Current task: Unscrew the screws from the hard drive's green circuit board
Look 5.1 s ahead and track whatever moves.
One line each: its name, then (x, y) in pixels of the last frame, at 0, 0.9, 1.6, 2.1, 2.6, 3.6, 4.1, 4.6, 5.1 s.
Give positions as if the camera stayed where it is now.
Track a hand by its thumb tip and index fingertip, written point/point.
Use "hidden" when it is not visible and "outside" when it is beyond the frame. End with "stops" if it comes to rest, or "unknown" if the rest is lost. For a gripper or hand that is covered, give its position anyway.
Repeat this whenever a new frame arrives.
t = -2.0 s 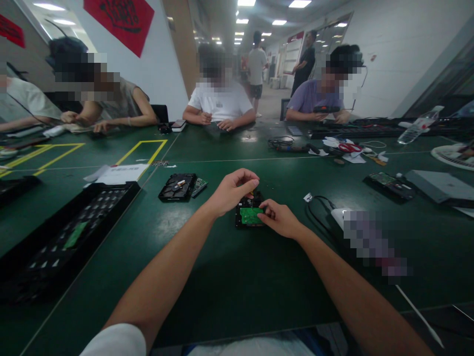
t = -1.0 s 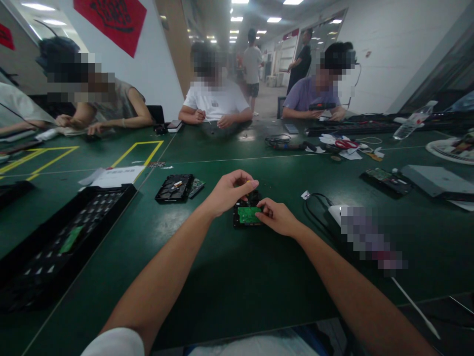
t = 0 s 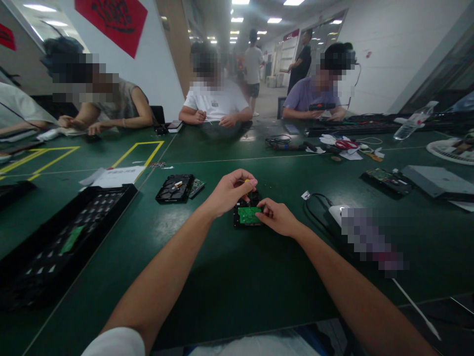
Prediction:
left hand: (258, 182)/(255, 183) (252, 176)/(258, 177) (256, 182)/(253, 180) (255, 187)/(258, 175) (256, 186)/(257, 174) (255, 187)/(259, 173) (253, 189)/(260, 170) stops

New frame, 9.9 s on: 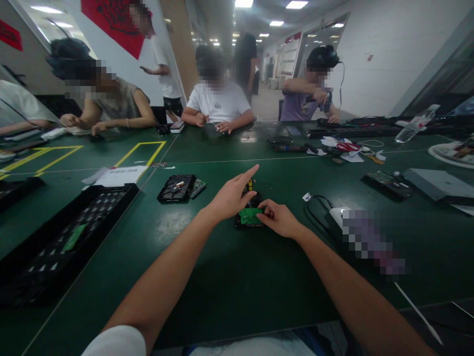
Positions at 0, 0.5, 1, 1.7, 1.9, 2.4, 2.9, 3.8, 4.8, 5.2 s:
left hand: (254, 192)/(259, 165) (251, 190)/(260, 164) (253, 191)/(263, 168) (253, 194)/(265, 171) (253, 193)/(264, 170) (255, 195)/(261, 168) (254, 192)/(265, 169) (255, 183)/(264, 174) (257, 185)/(263, 177) (263, 194)/(254, 188)

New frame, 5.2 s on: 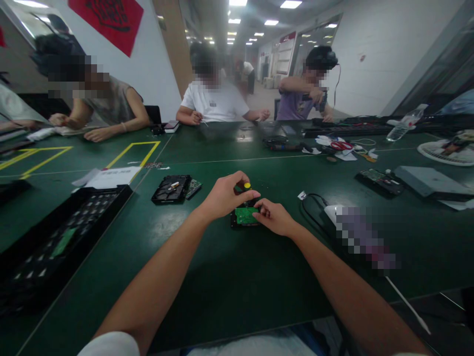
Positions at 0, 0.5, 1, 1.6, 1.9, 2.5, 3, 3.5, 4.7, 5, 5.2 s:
yellow and black screwdriver: (243, 187) (241, 187) (243, 191) (243, 189) (241, 192) (243, 186) (244, 188) (243, 187) (240, 194) stops
left hand: (258, 192)/(249, 187) (257, 189)/(256, 186) (249, 175)/(251, 186) (248, 175)/(251, 180) (250, 176)/(252, 182) (243, 174)/(250, 180) (249, 177)/(253, 177) (243, 174)/(251, 184) (248, 180)/(251, 185) stops
right hand: (255, 214)/(255, 208) (255, 214)/(255, 208) (255, 214)/(255, 208) (255, 214)/(255, 208) (255, 214)/(255, 209) (254, 214)/(255, 208) (254, 214)/(255, 208) (254, 214)/(254, 208) (270, 197)/(269, 195) (273, 194)/(272, 193) (270, 191)/(271, 187)

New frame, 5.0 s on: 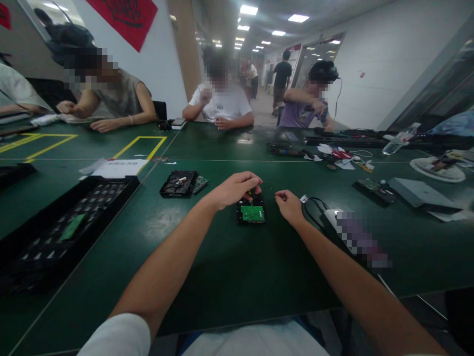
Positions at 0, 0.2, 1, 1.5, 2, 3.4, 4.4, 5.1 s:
right hand: (278, 196)/(276, 195) (274, 193)/(276, 189) (268, 187)/(267, 184) (268, 184)/(268, 186) (274, 189)/(275, 190) (268, 201)/(268, 199) (263, 205)/(263, 205) (263, 206)/(263, 207)

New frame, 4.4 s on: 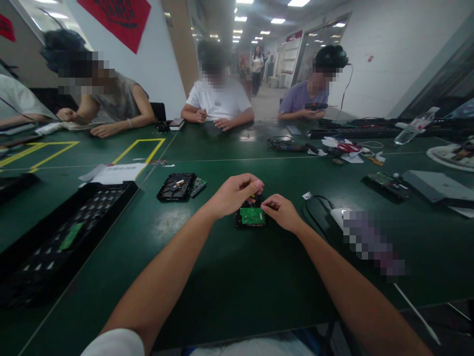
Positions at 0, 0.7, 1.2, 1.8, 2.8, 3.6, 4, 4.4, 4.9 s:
yellow and black screwdriver: (254, 196) (257, 197) (257, 197) (262, 197) (275, 190) (277, 190) (285, 187) (283, 188) (281, 191)
right hand: (263, 206)/(263, 206) (263, 208)/(263, 208) (263, 206)/(263, 207) (264, 204)/(262, 196) (271, 195)/(271, 192) (273, 194)/(273, 191) (276, 192)/(278, 188) (273, 194)/(275, 188) (272, 196)/(284, 175)

